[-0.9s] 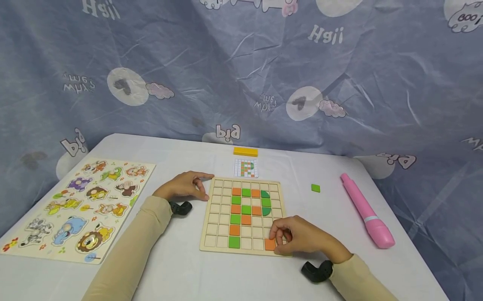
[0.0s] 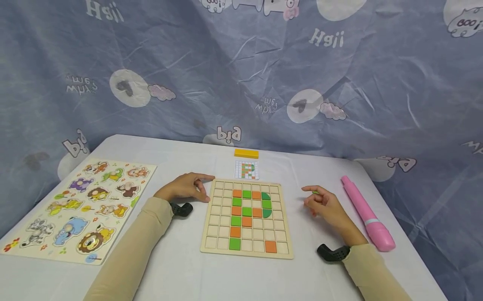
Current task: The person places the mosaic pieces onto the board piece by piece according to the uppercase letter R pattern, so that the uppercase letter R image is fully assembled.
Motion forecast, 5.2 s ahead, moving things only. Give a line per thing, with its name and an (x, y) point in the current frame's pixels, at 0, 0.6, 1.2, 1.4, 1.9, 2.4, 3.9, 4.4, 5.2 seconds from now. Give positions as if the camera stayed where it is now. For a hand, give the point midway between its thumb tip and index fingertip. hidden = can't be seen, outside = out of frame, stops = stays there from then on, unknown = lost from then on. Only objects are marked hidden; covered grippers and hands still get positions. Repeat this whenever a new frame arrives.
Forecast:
green square mosaic tile: (316, 191) (316, 191) (316, 190) (316, 190) (314, 190) (308, 188) (265, 221) (261, 233) (259, 235)
right hand: (307, 196) (326, 187) (325, 191) (324, 192) (322, 192) (316, 190) (275, 223) (270, 236) (266, 237)

